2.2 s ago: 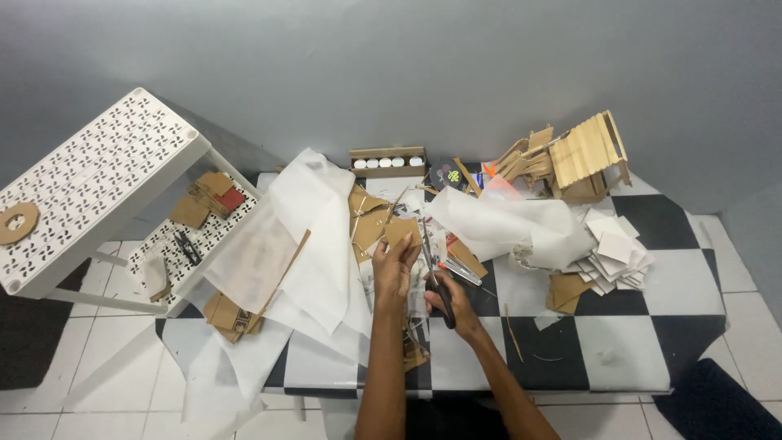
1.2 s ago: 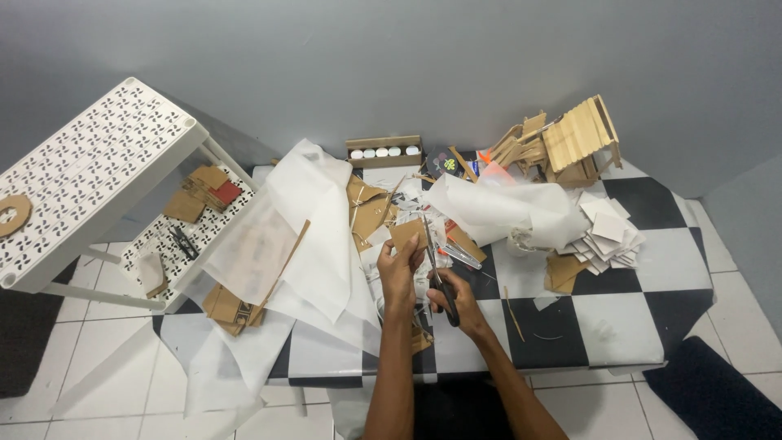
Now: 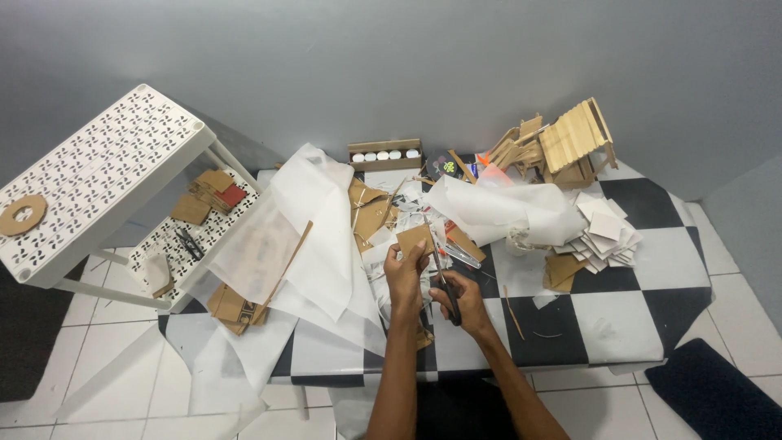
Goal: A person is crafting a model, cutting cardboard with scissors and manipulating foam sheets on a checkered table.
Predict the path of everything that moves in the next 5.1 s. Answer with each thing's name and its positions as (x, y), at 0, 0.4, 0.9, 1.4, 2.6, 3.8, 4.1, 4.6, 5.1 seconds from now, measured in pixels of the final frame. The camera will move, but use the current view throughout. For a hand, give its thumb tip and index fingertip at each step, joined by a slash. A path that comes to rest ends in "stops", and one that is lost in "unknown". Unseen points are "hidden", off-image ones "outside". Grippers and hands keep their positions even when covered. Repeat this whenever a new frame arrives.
small cardboard square with white foam face: (415, 240) (414, 239) (413, 243) (399, 242) (411, 240) (418, 243) (417, 243) (418, 244) (432, 250)
left hand: (425, 240)/(411, 241) (417, 237)/(406, 233) (418, 243)/(405, 235) (404, 241)/(399, 234) (426, 245)/(418, 234) (415, 252)/(413, 235) (411, 250)/(406, 228) (418, 254)/(400, 233) (426, 246)/(429, 246)
right hand: (429, 292)/(434, 281) (433, 285)/(436, 275) (426, 294)/(425, 280) (433, 291)/(432, 276) (423, 297)/(424, 281) (445, 285)/(447, 264) (446, 288)/(444, 266) (446, 254)/(439, 253) (445, 250)/(446, 248)

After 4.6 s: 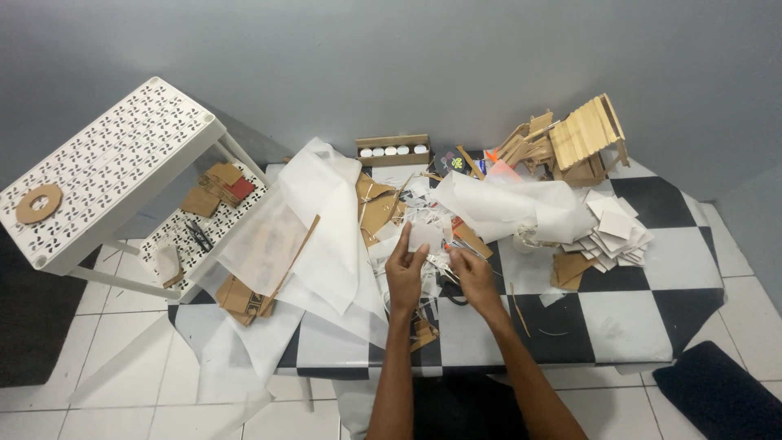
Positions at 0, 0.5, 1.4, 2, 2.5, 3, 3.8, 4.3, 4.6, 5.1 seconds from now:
small cardboard square with white foam face: (425, 240) (439, 246) (570, 273) (615, 229) (616, 222) stops
left hand: (424, 250)/(407, 228) (433, 242)/(436, 242) (555, 273)/(551, 270) (595, 270)/(608, 243) (599, 272)/(598, 250) (426, 240)/(426, 222) (364, 249)/(382, 235) (380, 233)/(363, 223) (381, 236)/(359, 226) (376, 234)/(357, 225)
right hand: (452, 251)/(445, 250) (452, 246)/(452, 245) (587, 275)/(584, 279) (613, 242)/(612, 241) (597, 254)/(593, 253) (446, 261)/(444, 246) unknown

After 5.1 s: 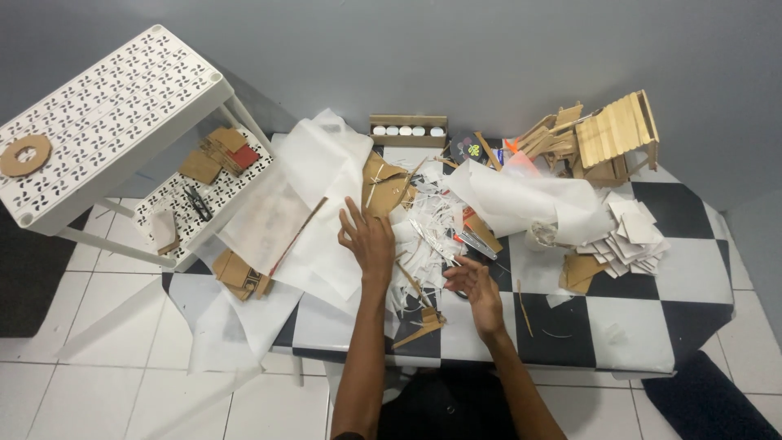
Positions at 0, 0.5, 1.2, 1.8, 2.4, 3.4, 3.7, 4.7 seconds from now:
rectangular brown cardboard piece: (484, 233) (484, 233) (484, 233) (484, 233) (484, 233) (484, 233) (474, 226) (425, 212)
left hand: (384, 217)/(364, 206) (354, 201)/(354, 198) (367, 212)/(363, 214) (388, 234)/(370, 219) (380, 207)/(360, 197) (412, 230)/(401, 216) (408, 234)/(407, 222) (411, 219)/(410, 218)
right hand: (488, 267)/(455, 257) (480, 268)/(450, 268) (479, 268)/(452, 269) (451, 284)/(448, 268) (451, 284)/(448, 269) (493, 252)/(492, 242) (477, 237)/(486, 228) (463, 242)/(463, 230)

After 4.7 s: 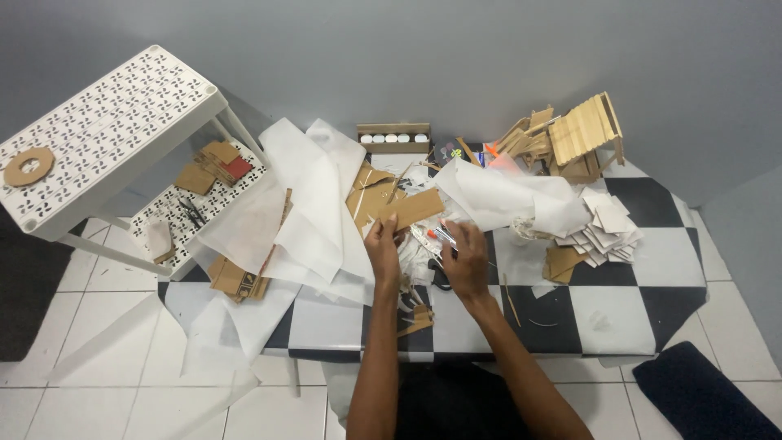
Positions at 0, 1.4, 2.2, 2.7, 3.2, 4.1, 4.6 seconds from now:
rectangular brown cardboard piece: (409, 209) (397, 209) (423, 218) (424, 218) (420, 216) (417, 229) (407, 234)
left hand: (397, 217)/(397, 216) (393, 218)/(380, 212) (424, 221)/(409, 213) (424, 222)/(411, 214) (420, 222)/(407, 214) (429, 233)/(418, 226) (407, 233)/(408, 231)
right hand: (447, 238)/(447, 225) (426, 297)/(420, 273) (428, 281)/(425, 260) (427, 279)/(426, 258) (427, 279)/(427, 257) (427, 266)/(428, 259) (443, 278)/(445, 260)

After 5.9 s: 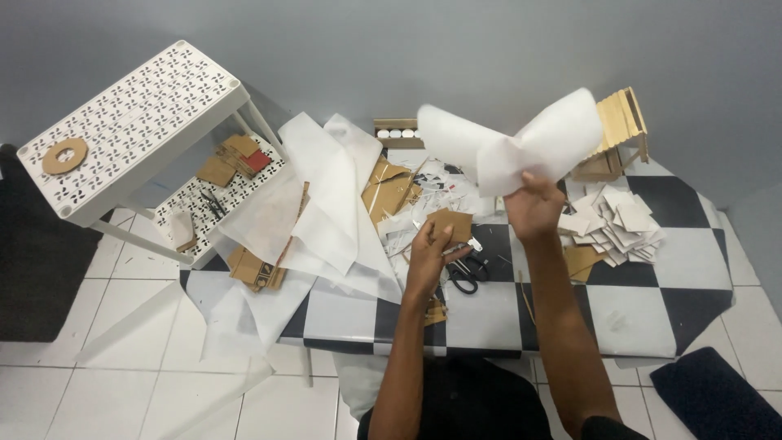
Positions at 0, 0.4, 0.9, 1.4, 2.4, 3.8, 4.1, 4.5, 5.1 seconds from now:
curled white foam sheet: (513, 147) (420, 140) (421, 183) (417, 185) (419, 189) (423, 189) (427, 188) (430, 187) (433, 192)
left hand: (449, 227)/(449, 215) (433, 220)/(434, 206) (424, 215)/(431, 208) (433, 217)/(429, 211) (438, 216)/(431, 209) (439, 222)/(433, 211) (442, 228)/(433, 211) (446, 228)/(439, 212) (452, 239)/(441, 218)
right hand: (524, 171)/(530, 137) (460, 212)/(462, 194) (458, 207)/(458, 202) (455, 215)/(456, 210) (453, 215)/(458, 211) (460, 219)/(462, 213) (460, 219)/(463, 215) (460, 219)/(463, 212) (459, 226)/(459, 223)

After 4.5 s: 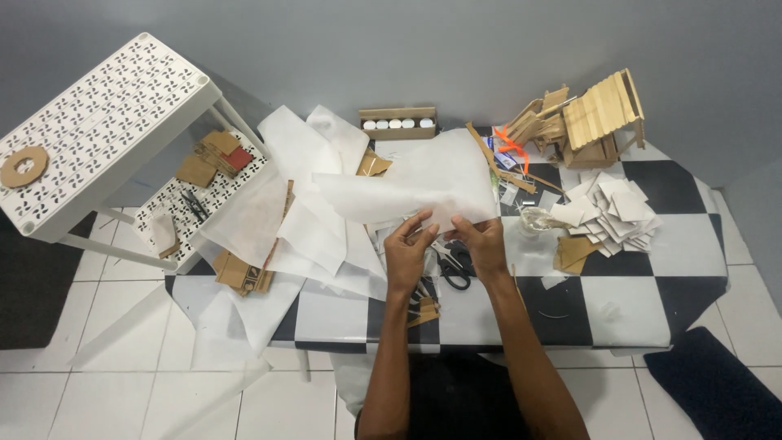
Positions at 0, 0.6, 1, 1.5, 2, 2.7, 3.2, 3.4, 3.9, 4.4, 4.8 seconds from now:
black-handled scissors: (448, 260) (448, 260) (448, 260) (448, 260) (448, 260) (448, 260) (449, 263) (452, 259) (468, 242) (457, 258) (455, 245)
rectangular brown cardboard piece: (445, 215) (438, 222) (441, 213) (474, 160) (450, 178) (425, 202) (416, 207) (419, 191) (421, 158) (412, 191) (421, 195)
curled white foam sheet: (418, 183) (422, 188) (425, 179) (459, 153) (455, 161) (446, 172) (448, 176) (452, 169) (449, 140) (451, 175) (450, 162)
left hand: (436, 226)/(428, 209) (442, 237)/(431, 215) (442, 228)/(431, 206) (471, 169)/(465, 144) (443, 191)/(436, 167) (429, 206)/(416, 189) (423, 210)/(408, 196) (430, 195)/(414, 179) (428, 160)/(412, 143) (424, 194)/(406, 181) (430, 201)/(415, 185)
right hand: (450, 216)/(453, 209) (449, 223)/(450, 219) (453, 215)/(452, 215) (489, 163)/(483, 171) (462, 183)/(459, 192) (443, 201)/(442, 208) (456, 272)/(457, 255) (456, 272)/(451, 253) (460, 271)/(459, 241) (450, 278)/(450, 254) (446, 265)/(450, 242)

